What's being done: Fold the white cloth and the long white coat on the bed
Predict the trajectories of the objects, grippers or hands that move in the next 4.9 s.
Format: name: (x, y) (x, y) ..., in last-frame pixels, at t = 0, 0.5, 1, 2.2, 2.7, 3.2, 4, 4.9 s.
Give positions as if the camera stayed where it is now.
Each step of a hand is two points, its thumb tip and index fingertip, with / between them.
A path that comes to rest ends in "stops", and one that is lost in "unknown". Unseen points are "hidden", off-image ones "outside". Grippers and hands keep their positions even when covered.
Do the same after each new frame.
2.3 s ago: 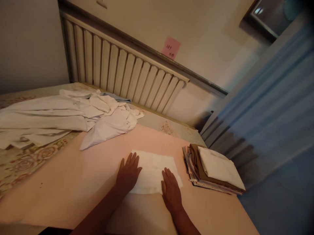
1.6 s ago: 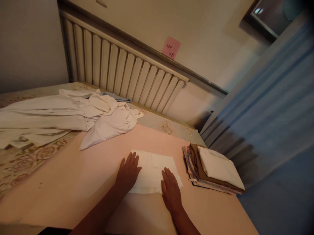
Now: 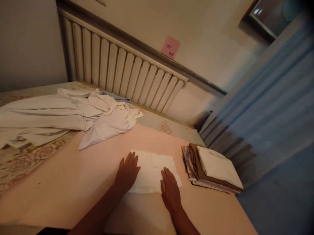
folded white cloth: (152, 172) (152, 172) (152, 172) (152, 172) (152, 172) (152, 172) (152, 172) (173, 201)
right hand: (163, 181)/(161, 171) (163, 181)/(161, 171) (163, 181)/(161, 171) (163, 181)/(162, 171) (163, 181)/(162, 171) (163, 181)/(161, 171) (178, 194)/(169, 184) (197, 171)/(191, 166)

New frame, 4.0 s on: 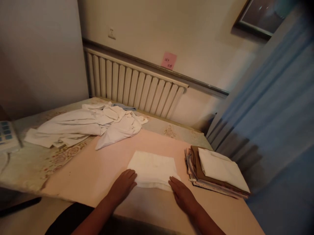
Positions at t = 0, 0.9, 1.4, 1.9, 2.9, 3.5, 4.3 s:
folded white cloth: (153, 170) (164, 190) (157, 193) stops
left hand: (134, 182)/(136, 179) (135, 164)/(139, 165) (133, 168)/(137, 166) (157, 185)/(159, 175) (155, 190)/(156, 181) (137, 193)/(134, 180) (135, 187)/(130, 192)
right hand: (177, 192)/(168, 182) (191, 168)/(187, 164) (179, 175)/(176, 171) (161, 188)/(158, 179) (159, 193)/(157, 184) (175, 207)/(173, 194) (183, 196)/(180, 198)

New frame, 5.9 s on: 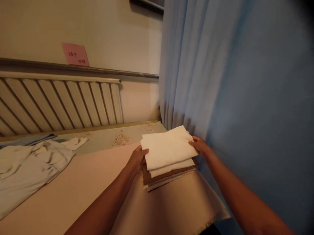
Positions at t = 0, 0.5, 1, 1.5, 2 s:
folded white cloth: (168, 148) (167, 155) stops
left hand: (151, 151)/(150, 146) (150, 160)/(149, 156) (150, 160)/(148, 156) (167, 149)/(167, 142) (168, 147)/(167, 142)
right hand: (188, 143)/(187, 140) (187, 150)/(186, 148) unknown

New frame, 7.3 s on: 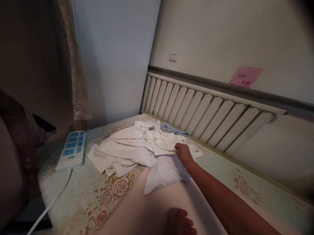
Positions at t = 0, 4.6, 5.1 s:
long white coat: (167, 141) (203, 202) (204, 203)
right hand: (179, 149)/(175, 149) outside (247, 233)/(243, 229)

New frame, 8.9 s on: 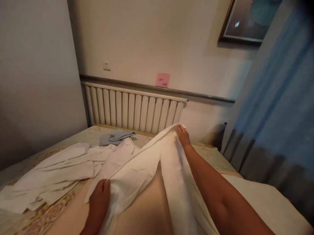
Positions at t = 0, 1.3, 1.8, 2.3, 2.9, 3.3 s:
long white coat: (164, 157) (182, 196) (184, 198) (168, 196) (162, 208) (160, 211)
right hand: (178, 127)/(177, 128) outside outside outside outside outside

